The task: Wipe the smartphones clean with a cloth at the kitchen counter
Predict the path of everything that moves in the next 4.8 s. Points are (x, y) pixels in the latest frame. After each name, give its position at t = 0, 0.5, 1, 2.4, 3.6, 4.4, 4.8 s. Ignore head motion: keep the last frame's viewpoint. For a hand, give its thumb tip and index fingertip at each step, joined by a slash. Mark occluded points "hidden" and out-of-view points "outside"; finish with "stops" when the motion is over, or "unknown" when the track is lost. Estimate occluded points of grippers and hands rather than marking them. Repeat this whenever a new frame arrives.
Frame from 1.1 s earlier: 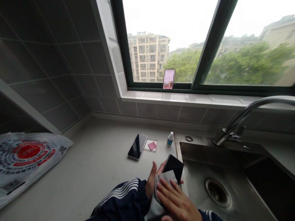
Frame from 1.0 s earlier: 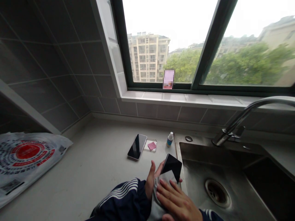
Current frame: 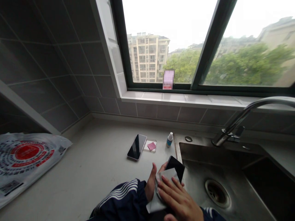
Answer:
white-backed smartphone: (171, 175) (169, 173) (173, 176) (171, 195) stops
gray cleaning cloth: (162, 189) (160, 191) (164, 189) (173, 174) (178, 170) stops
left hand: (154, 161)/(172, 161) (151, 159)/(169, 163) (155, 162)/(174, 163) (163, 172)/(180, 169) (167, 178)/(184, 172) (166, 178)/(181, 169) (166, 174)/(181, 170)
right hand: outside/(158, 190) outside/(157, 197) (165, 208)/(159, 188) (184, 179)/(179, 165) (187, 171)/(181, 166) (187, 171)/(183, 167) (188, 170)/(186, 169)

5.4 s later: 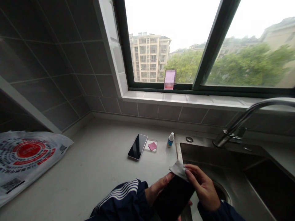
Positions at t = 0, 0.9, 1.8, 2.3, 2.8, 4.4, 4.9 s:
white-backed smartphone: (174, 196) (171, 194) (166, 172) (169, 185) (169, 191) hidden (157, 172)
gray cleaning cloth: (179, 169) (174, 168) (165, 178) (175, 165) (171, 167) (160, 189) (162, 188)
left hand: (168, 176)/(187, 178) (164, 171)/(184, 181) (156, 159)/(166, 155) (168, 172)/(172, 162) (169, 176)/(186, 187) unknown
right hand: (188, 171)/(184, 168) (183, 177)/(179, 163) (167, 198)/(166, 175) (183, 177)/(182, 163) (178, 205)/(173, 176) outside/(159, 185) (165, 212)/(161, 190)

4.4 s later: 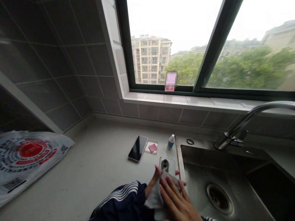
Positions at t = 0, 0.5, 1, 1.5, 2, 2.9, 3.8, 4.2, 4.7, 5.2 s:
white-backed smartphone: hidden (157, 174) (161, 169) (159, 168) (167, 167) (155, 153) stops
smartphone with rounded pale edges: (138, 149) (138, 149) (138, 149) (138, 149) (138, 149) (140, 146) (145, 150) (150, 163) (166, 180) (165, 183)
gray cleaning cloth: (160, 192) (163, 190) (165, 183) (174, 196) (178, 188) (158, 173) (163, 172) (174, 181) (185, 160) (167, 169)
right hand: outside/(159, 187) (165, 215)/(161, 193) (167, 200)/(162, 183) (179, 203)/(171, 186) (174, 185)/(171, 175) (156, 163)/(160, 154) (158, 168)/(158, 153) (173, 170)/(172, 164) (185, 168)/(184, 157) (165, 193)/(163, 170)

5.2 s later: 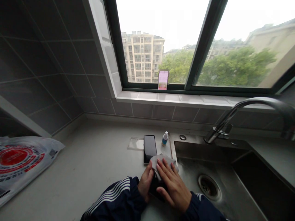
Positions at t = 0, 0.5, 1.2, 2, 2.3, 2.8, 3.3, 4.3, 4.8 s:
smartphone with rounded pale edges: (159, 179) (159, 177) (161, 182) (162, 183) (160, 177) (160, 181) (161, 182) (162, 186) (162, 185)
gray cleaning cloth: (161, 165) (161, 166) (162, 164) (163, 165) (161, 171) (162, 168) stops
left hand: (155, 164)/(159, 159) (153, 159)/(167, 163) (152, 159)/(167, 159) (152, 161)/(166, 158) (151, 159)/(167, 161) (153, 160)/(167, 160) (153, 162)/(166, 160) (156, 164)/(168, 165) (153, 162)/(166, 160)
right hand: (159, 187)/(157, 167) (156, 195)/(154, 170) (162, 182)/(160, 163) (163, 180)/(162, 162) (158, 194)/(152, 175) (161, 184)/(158, 166) (162, 182)/(161, 164) unknown

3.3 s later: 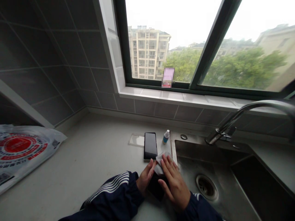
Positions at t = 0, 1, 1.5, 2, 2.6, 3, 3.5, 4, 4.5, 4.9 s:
gray cleaning cloth: (162, 163) (163, 163) (163, 164) (162, 166) (163, 164) (163, 165) (163, 168) (163, 166) (165, 167) (159, 176)

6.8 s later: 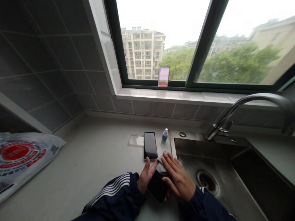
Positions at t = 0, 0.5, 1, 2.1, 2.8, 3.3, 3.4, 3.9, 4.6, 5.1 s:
smartphone with rounded pale edges: (162, 176) (162, 173) (160, 170) (154, 165) (159, 171) (161, 183) (162, 184) (162, 183) (163, 192) (163, 190)
gray cleaning cloth: (164, 165) (161, 172) (157, 175) (155, 174) (159, 175) (163, 171) (163, 171) (169, 171) (169, 179) (170, 175)
right hand: (164, 177)/(162, 159) (155, 201)/(150, 176) (155, 211)/(147, 188) (155, 213)/(148, 187) (154, 200)/(151, 172) (166, 177)/(164, 160) (169, 174)/(167, 158) (174, 164)/(172, 158) (171, 166)/(168, 168) (172, 166)/(170, 163)

